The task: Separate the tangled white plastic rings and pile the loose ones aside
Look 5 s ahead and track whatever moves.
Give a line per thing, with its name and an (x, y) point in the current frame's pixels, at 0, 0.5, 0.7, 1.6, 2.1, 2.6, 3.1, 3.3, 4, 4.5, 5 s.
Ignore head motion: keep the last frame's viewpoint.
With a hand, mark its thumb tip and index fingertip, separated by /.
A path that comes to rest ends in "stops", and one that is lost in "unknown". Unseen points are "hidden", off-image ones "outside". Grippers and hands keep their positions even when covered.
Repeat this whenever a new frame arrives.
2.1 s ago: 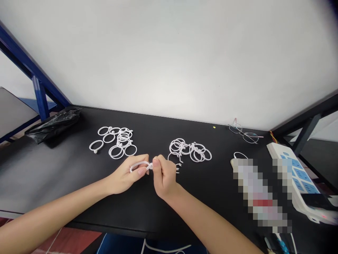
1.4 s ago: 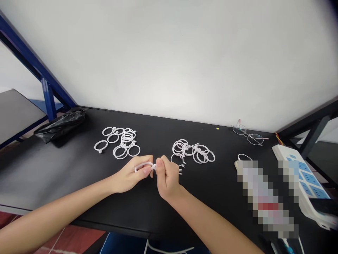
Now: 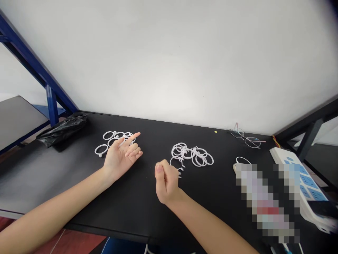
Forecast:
white plastic ring: hidden hidden hidden hidden hidden hidden hidden (171, 147) (169, 148) (165, 144) (161, 147)
left hand: (128, 139)/(140, 132) (122, 135)/(141, 134) (121, 134)/(143, 135) (125, 134)/(145, 140) (128, 135)/(145, 142) (130, 135)/(147, 145) (154, 154)/(155, 156) (160, 153)/(164, 142) (168, 161)/(171, 147) (161, 147)/(164, 147) (159, 148)/(163, 151)
right hand: (158, 166)/(159, 179) (157, 166)/(158, 179) (156, 161)/(156, 173) (166, 161)/(156, 153) (170, 159)/(158, 154) (172, 157)/(159, 154) (173, 153)/(162, 152) (176, 151)/(164, 152) (170, 156)/(161, 155) (166, 154)/(160, 150) (162, 154)/(160, 157)

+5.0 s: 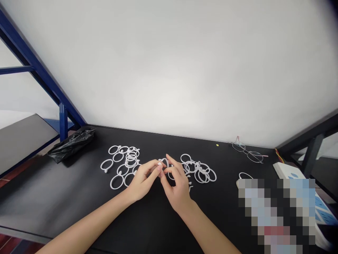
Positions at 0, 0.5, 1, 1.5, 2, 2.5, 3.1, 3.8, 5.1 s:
white plastic ring: (164, 164) (163, 166) (163, 168) (164, 170) (157, 165) (155, 168) (156, 170) (155, 171) (139, 158)
left hand: (162, 166)/(166, 168) (163, 167)/(166, 162) (165, 169)/(168, 163) (167, 173)/(169, 166) (162, 162)/(164, 162) (160, 162)/(160, 173) (161, 162)/(160, 176) (161, 163)/(158, 178) (142, 152)/(150, 152)
right hand: (165, 172)/(163, 175) (165, 174)/(166, 162) (165, 173)/(163, 166) (170, 169)/(166, 171) (165, 169)/(163, 170) (166, 170)/(163, 179) (165, 173)/(162, 183) (166, 173)/(164, 185) (173, 167)/(171, 177)

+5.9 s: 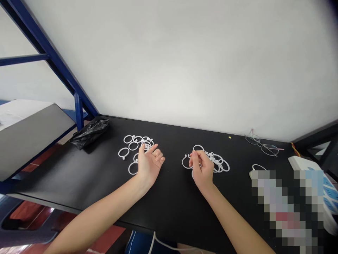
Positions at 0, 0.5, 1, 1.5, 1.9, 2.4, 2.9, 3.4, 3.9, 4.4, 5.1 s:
white plastic ring: (187, 162) (187, 162) (187, 161) (186, 160) (185, 160) (180, 154) (182, 156) (183, 156) (181, 158) (179, 155) (174, 160)
left hand: (147, 144)/(156, 145) (164, 146)/(167, 152) (166, 146)/(169, 152) (182, 158)/(184, 155) (184, 161)/(184, 157) (181, 158)/(176, 155) (182, 160)/(176, 157) (183, 161)/(178, 155) (186, 162)/(186, 157) (184, 162)/(182, 153) (180, 157)/(177, 161)
right hand: (194, 153)/(190, 159) (184, 159)/(182, 154) (189, 158)/(182, 157) (186, 157)/(186, 156) (186, 158)/(188, 158) (183, 160)/(185, 153) (184, 159)/(184, 156) (186, 158)/(188, 157) (187, 159)/(190, 156) (188, 158)/(182, 153) (182, 163)/(180, 167)

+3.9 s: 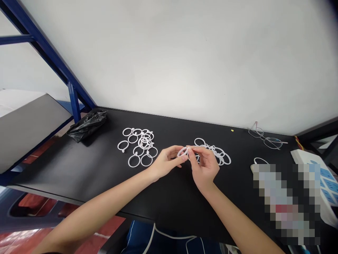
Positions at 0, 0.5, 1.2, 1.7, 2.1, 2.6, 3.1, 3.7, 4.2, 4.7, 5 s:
white plastic ring: (183, 152) (181, 149) (175, 155) (175, 155) (175, 155) (175, 157) (178, 163) (159, 144) (157, 145) (159, 143) (159, 143)
left hand: (188, 157)/(188, 151) (186, 156)/(184, 147) (182, 151)/(179, 155) (183, 151)/(180, 157) (183, 151)/(180, 157) (183, 151)/(180, 161) (191, 168)/(184, 177) (167, 137)/(176, 144) (160, 139)/(167, 140) (162, 139)/(171, 141) (172, 142)/(178, 147)
right hand: (189, 153)/(193, 150) (190, 152)/(184, 147) (184, 157)/(182, 161) (184, 157)/(184, 167) (184, 157)/(184, 167) (185, 157)/(185, 167) (188, 154)/(189, 167) (187, 154)/(186, 164) stops

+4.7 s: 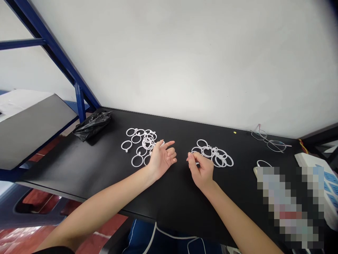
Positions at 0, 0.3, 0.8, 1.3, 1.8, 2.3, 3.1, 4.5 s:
white plastic ring: hidden hidden (194, 158) (194, 158) (193, 156) (187, 159) (191, 154) (179, 152)
white plastic ring: (197, 151) (197, 151) hidden hidden hidden (187, 151) (186, 149) (187, 147)
left hand: (164, 140)/(174, 142) (174, 142)/(180, 147) (180, 149)/(182, 153) (176, 146)/(178, 148) (167, 141)/(172, 142) (170, 142)/(178, 145) (173, 140)/(180, 145) (182, 148)/(177, 154)
right hand: (190, 155)/(189, 165) (190, 155)/(189, 165) (193, 146)/(195, 147) (188, 152)/(187, 151) (188, 153)/(185, 152) (190, 154)/(183, 148) (196, 149)/(188, 149) (182, 153)/(183, 151)

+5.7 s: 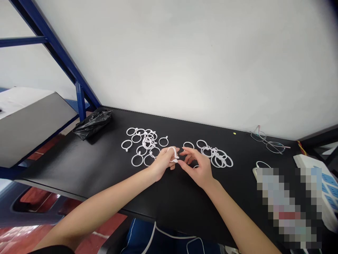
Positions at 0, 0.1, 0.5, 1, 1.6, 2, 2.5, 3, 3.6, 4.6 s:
white plastic ring: (173, 155) (172, 156) (171, 153) (174, 157) (179, 151) (176, 155) (174, 156) (174, 159) (174, 158) hidden
left hand: (180, 148)/(172, 156) (181, 149)/(172, 157) (178, 149)/(177, 148) (180, 159)/(181, 154) (185, 154)/(186, 146) (180, 156)/(182, 155) (178, 150)/(178, 158) (177, 152)/(177, 160) (178, 152)/(177, 160) (170, 146)/(163, 144)
right hand: (180, 160)/(181, 149) (179, 162)/(181, 150) (176, 164)/(174, 153) (178, 164)/(173, 159) (188, 157)/(185, 152) (186, 162)/(182, 157) (185, 162)/(182, 167) (185, 165)/(182, 171) (186, 165)/(183, 171) (186, 155)/(183, 154)

